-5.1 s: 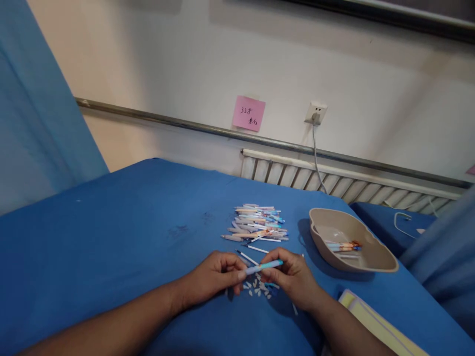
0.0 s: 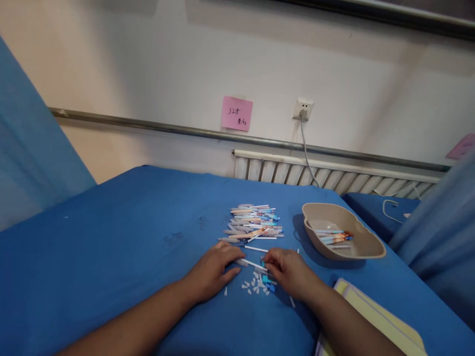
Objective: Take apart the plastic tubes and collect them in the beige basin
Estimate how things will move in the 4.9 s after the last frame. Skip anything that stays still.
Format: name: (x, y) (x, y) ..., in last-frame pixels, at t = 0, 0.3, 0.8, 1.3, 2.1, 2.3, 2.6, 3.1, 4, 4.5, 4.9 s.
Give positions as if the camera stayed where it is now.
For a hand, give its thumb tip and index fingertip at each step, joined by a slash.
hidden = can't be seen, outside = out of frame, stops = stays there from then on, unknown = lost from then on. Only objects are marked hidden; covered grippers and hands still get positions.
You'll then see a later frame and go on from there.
white pen refill with dark tip: (253, 264) (252, 265) (250, 258) (255, 261) (261, 261) (262, 273) stops
pale pink pen grip tube: hidden hidden hidden hidden (232, 246) (232, 247) (230, 247) (234, 251) (235, 253) (230, 244) (224, 238)
left hand: (241, 270)/(249, 259) (240, 266)/(243, 265) (238, 265)/(238, 269) (240, 259)/(246, 259) (236, 250)/(238, 249) (237, 250)/(238, 248) (234, 242)/(237, 240) (234, 241)/(236, 245) (238, 245)/(233, 247) (230, 235)/(229, 240) (229, 233)/(226, 236)
right hand: (269, 266)/(264, 266) (269, 265)/(264, 264) (266, 262)/(262, 258) (263, 255)/(266, 260) (274, 252)/(274, 257) (275, 251)/(272, 253) (273, 254)/(272, 255) (273, 254)/(271, 256) (268, 252)/(263, 252) (274, 255)/(266, 253) (268, 253)/(263, 253)

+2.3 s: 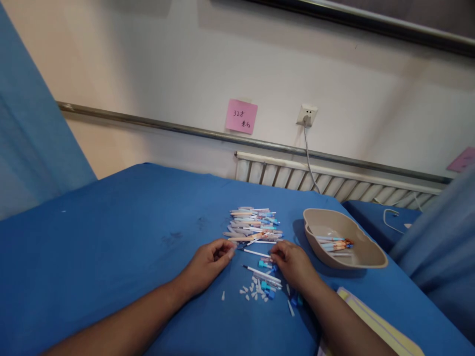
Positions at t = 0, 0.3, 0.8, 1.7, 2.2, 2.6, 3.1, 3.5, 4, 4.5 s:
pale pink pen grip tube: (232, 249) (230, 249) (234, 253) (234, 256) (230, 246) (224, 239) (229, 246) (232, 246) (230, 247) (229, 249)
left hand: (237, 253)/(238, 251) (234, 244)/(237, 243) (234, 243)/(236, 247) (238, 248)/(233, 249) (231, 237)/(229, 242) (229, 235)/(226, 238) (235, 248)/(233, 248) (236, 250)/(236, 250) (234, 251)/(237, 247) (234, 254)/(238, 250)
right hand: (275, 256)/(272, 257) (273, 259)/(271, 259) (272, 259)/(271, 260) (267, 257)/(262, 256) (274, 260)/(266, 257) (268, 257)/(262, 257) (264, 265)/(258, 265) (264, 262)/(261, 264) (269, 258)/(265, 260) (269, 258)/(264, 260)

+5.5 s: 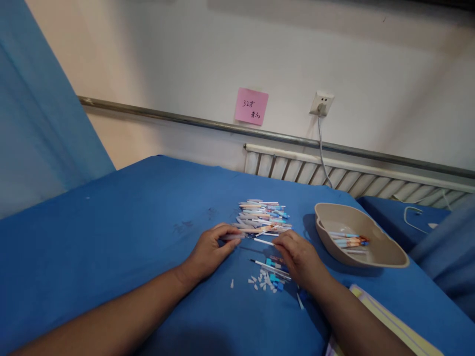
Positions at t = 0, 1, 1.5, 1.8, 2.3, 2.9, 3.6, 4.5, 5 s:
white pen refill with dark tip: (264, 242) (257, 252) (260, 266) (262, 261) (247, 248) (250, 245) (250, 246) (256, 251) (259, 257)
pale pink pen grip tube: (235, 236) (238, 249) (250, 267) (248, 266) (238, 261) (240, 262) (240, 261) stops
pink patterned pen barrel: hidden hidden hidden hidden (283, 260) (283, 260) (283, 258) (283, 245) (279, 254)
left hand: (239, 240)/(242, 236) (244, 253)/(250, 251) (260, 271)/(267, 272) (259, 268)/(264, 266) (249, 246)/(253, 253) (251, 247)/(252, 253) (251, 246)/(253, 252) (252, 255)/(252, 254) (252, 262)/(255, 260)
right hand: (278, 248)/(271, 247) (272, 257)/(266, 257) (263, 271)/(255, 249) (298, 239)/(268, 235) (287, 236)/(281, 236) (294, 256)/(291, 253) (292, 262)/(287, 260) (295, 241)/(289, 246) (284, 253)/(279, 256)

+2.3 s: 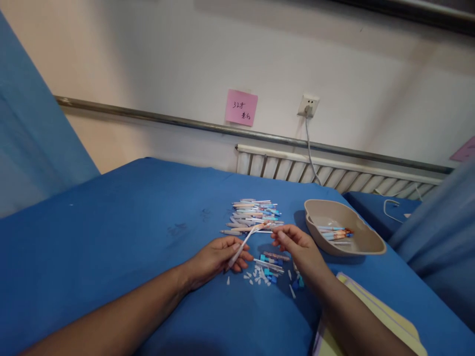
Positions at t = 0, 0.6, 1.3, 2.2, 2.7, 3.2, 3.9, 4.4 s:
white pen refill with dark tip: (242, 246) (244, 243) (245, 244) (250, 248) (253, 254) (250, 260) (249, 256) (252, 257)
pale pink pen grip tube: (234, 259) (235, 260) (235, 259) (236, 253) (236, 256) (238, 260) (244, 255) (246, 256)
pink patterned pen barrel: (277, 256) (277, 256) (276, 253) (276, 240) (271, 249) (263, 259) stops
left hand: (244, 244)/(248, 250) (246, 245)/(247, 251) (246, 244)/(248, 250) (247, 253)/(246, 252) (247, 259)/(250, 257) (248, 264)/(249, 262) (244, 249)/(243, 253) (248, 254)/(246, 256)
right hand: (279, 232)/(274, 233) (287, 251)/(283, 249) (284, 257)/(280, 255) (287, 237)/(281, 241) (277, 248)/(272, 251) (267, 265)/(263, 260) (266, 262)/(263, 266) (267, 261)/(265, 265)

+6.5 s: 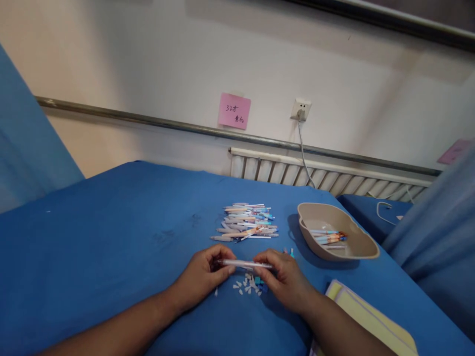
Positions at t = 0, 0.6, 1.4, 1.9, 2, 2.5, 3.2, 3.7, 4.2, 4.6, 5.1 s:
white pen refill with dark tip: (255, 269) (255, 269) (255, 269) (255, 269) (255, 269) (255, 269) (255, 269) (251, 267) (252, 269) (251, 271) (254, 258)
white pen refill with dark tip: (243, 264) (261, 245) (267, 239) (325, 228) (323, 234) hidden hidden hidden hidden hidden hidden
pale pink pen grip tube: (232, 262) (254, 243) (263, 237) (321, 228) (319, 234) hidden hidden hidden hidden hidden hidden
pink patterned pen barrel: (258, 265) (272, 251) (274, 244) (335, 230) (333, 235) hidden hidden hidden hidden hidden hidden
beige pen grip tube: (222, 238) (222, 238) (222, 238) (222, 238) (222, 238) (222, 238) (222, 238) (222, 238) (222, 238) (222, 241) (224, 250)
left hand: (237, 268)/(234, 265) (238, 264)/(240, 260) (240, 268)/(239, 268) (238, 264)/(239, 265) (239, 264)/(239, 266) (238, 265)/(239, 264) (226, 247)/(227, 244) (213, 231)/(213, 229) (217, 244)/(222, 235) (217, 249)/(224, 234) (223, 250)/(224, 250)
right hand: (259, 270)/(253, 268) (269, 256)/(263, 251) (275, 247)/(270, 244) (336, 231)/(334, 231) (337, 237)/(334, 237) (322, 228)/(319, 228) (265, 261)/(261, 263) (265, 271)/(262, 275) (264, 273)/(263, 276) (268, 276)/(258, 274) (265, 264)/(259, 264)

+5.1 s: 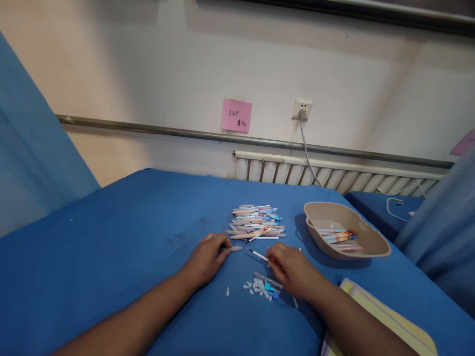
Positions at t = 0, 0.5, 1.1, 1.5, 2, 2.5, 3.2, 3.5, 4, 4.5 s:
white pen refill with dark tip: (262, 257) (262, 253) (262, 253) (262, 255) (259, 260) (252, 269) (259, 271) (255, 262) (242, 245) (242, 245)
beige pen grip tube: (233, 249) (237, 252) (236, 255) (234, 258) (230, 261) (230, 270) (236, 275) (240, 266) (236, 254) (236, 256)
left hand: (232, 250)/(233, 250) (236, 254)/(240, 250) (236, 259)/(241, 252) (239, 261)/(241, 251) (238, 265)/(241, 251) (242, 274)/(244, 256) (246, 279)/(256, 273) (247, 271)/(255, 268) (244, 255)/(244, 252) (244, 255)/(244, 252)
right hand: (273, 263)/(268, 263) (275, 250)/(273, 257) (275, 250)/(274, 258) (272, 252)/(271, 258) (270, 256)/(271, 263) (264, 268)/(257, 263) (286, 260)/(259, 253) (292, 236)/(274, 237) (274, 283)/(271, 280) (278, 282)/(273, 280)

